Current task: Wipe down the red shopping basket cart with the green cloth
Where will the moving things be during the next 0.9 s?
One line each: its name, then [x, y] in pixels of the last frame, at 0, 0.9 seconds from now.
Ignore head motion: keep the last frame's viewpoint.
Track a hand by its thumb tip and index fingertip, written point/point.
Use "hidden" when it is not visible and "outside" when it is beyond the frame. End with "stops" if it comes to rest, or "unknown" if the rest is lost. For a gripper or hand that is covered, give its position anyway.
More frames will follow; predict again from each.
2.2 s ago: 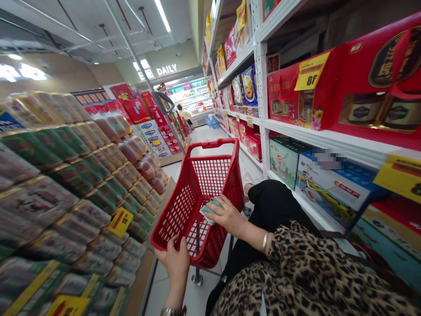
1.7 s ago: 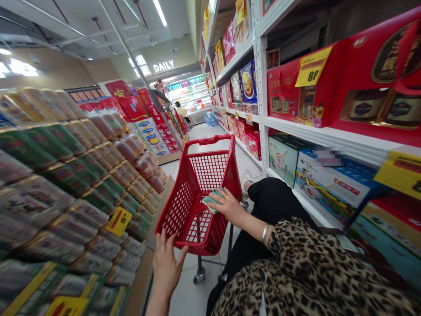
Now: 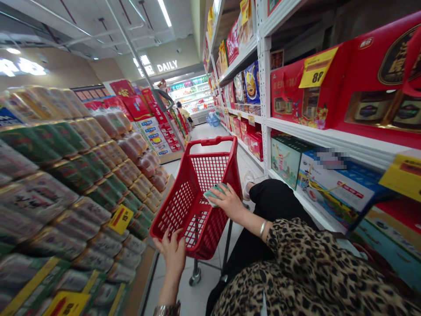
green cloth: [214, 194] [219, 177]
right hand: [217, 201]/[207, 199] [219, 183]/[212, 183]

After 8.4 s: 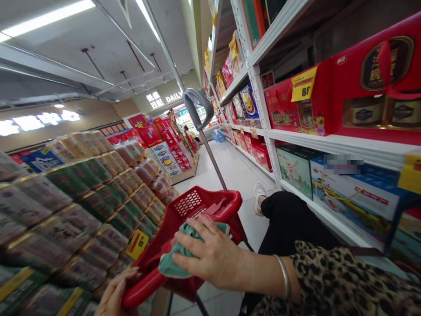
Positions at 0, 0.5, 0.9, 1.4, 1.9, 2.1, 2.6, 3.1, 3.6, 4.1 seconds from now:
red shopping basket cart: hidden hidden hidden [201, 220] [196, 222] [196, 221] [189, 222] [194, 225] [200, 226] [204, 225]
green cloth: [187, 248] [220, 214] [218, 214] [190, 230] [220, 209] [218, 212] [202, 246] [216, 251] [218, 226] [216, 226]
right hand: [189, 263]/[174, 258] [232, 215]/[216, 209] [228, 215]/[212, 209] [188, 240]/[177, 235] [232, 210]/[215, 205] [229, 213]/[213, 209] [208, 262]/[193, 252] [231, 251]/[213, 251] [223, 224]/[203, 217] [224, 225]/[209, 220]

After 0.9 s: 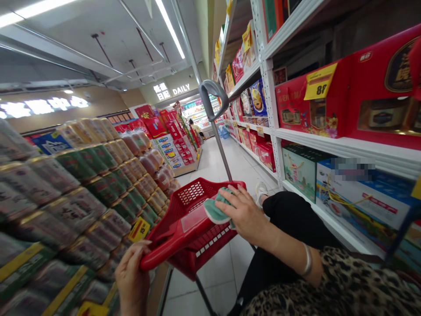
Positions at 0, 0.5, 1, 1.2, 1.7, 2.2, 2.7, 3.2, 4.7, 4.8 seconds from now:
red shopping basket cart: hidden [202, 213] [197, 215] [197, 213] [192, 213] [196, 217] [201, 218] [205, 218] [208, 213] [210, 213]
green cloth: [220, 208] [192, 221] [222, 204] [220, 206] [204, 238] [216, 244] [219, 220] [216, 220] [231, 196] [237, 193]
right hand: [230, 210]/[214, 203] [189, 231]/[178, 225] [234, 206]/[218, 200] [231, 208]/[215, 203] [208, 253]/[194, 243] [232, 245]/[214, 243] [224, 218]/[205, 210] [225, 220]/[210, 214] [238, 194]/[228, 193] [243, 191]/[235, 190]

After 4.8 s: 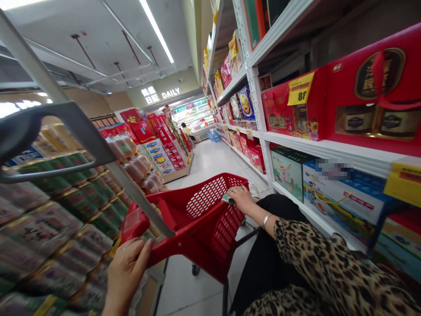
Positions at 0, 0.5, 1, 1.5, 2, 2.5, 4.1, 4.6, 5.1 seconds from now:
red shopping basket cart: [199, 221] [203, 210] [196, 218] [186, 230] [178, 238] [183, 234] hidden hidden hidden
green cloth: [228, 197] [231, 194] [227, 202] [186, 235] [232, 214] [205, 224] [217, 228] [212, 264] [224, 236]
left hand: [150, 243]/[147, 258] [148, 217]/[150, 221] [124, 231]/[129, 226] [97, 254]/[99, 252] [80, 264]/[81, 261] [95, 259]/[95, 258] unknown
right hand: [234, 196]/[226, 195] [236, 194]/[229, 191] [225, 203]/[219, 202] [193, 235]/[182, 232] [241, 215]/[230, 210] [206, 226]/[197, 226] [219, 229]/[212, 224] [214, 265]/[204, 263] [228, 236]/[219, 237]

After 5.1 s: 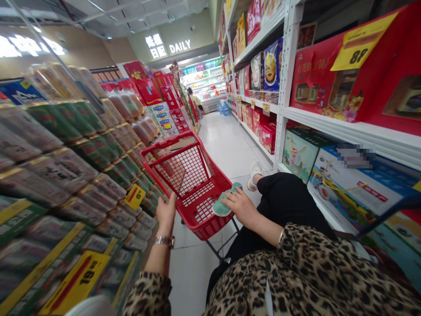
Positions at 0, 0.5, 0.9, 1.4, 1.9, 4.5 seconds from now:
red shopping basket cart: hidden [195, 184] [201, 185] [203, 192] [202, 194] [214, 193]
green cloth: [225, 202] [210, 219] [209, 222] [223, 182] [236, 152] [225, 182]
right hand: [228, 202]/[220, 202] [211, 222]/[205, 220] [210, 227]/[202, 226] [230, 184]/[217, 183] [238, 154]/[231, 154] [227, 184]/[217, 180]

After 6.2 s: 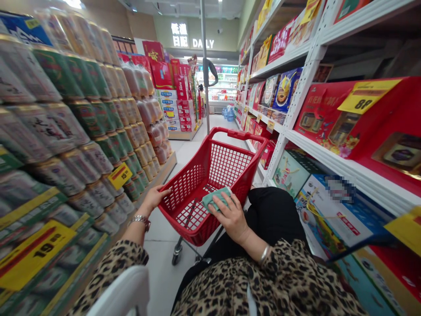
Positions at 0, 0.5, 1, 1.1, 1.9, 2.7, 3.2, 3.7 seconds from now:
red shopping basket cart: [212, 186] [210, 186] [208, 185] [208, 186] [209, 180] [210, 177] [214, 176] [208, 182]
green cloth: [216, 199] [227, 184] [237, 169] [232, 174] [249, 151] [234, 163] [207, 190] [222, 184]
left hand: [177, 190]/[172, 189] [175, 188]/[169, 188] [173, 194]/[156, 192] [179, 198]/[161, 195] [172, 188]/[165, 181] [181, 188]/[174, 183] [180, 189]/[176, 185] [168, 193]/[162, 190]
right hand: [216, 212]/[208, 207] [227, 193]/[220, 189] [238, 176]/[228, 171] [234, 182]/[224, 178] [251, 157]/[244, 154] [235, 168]/[230, 165] [207, 200]/[200, 196] [222, 193]/[214, 189]

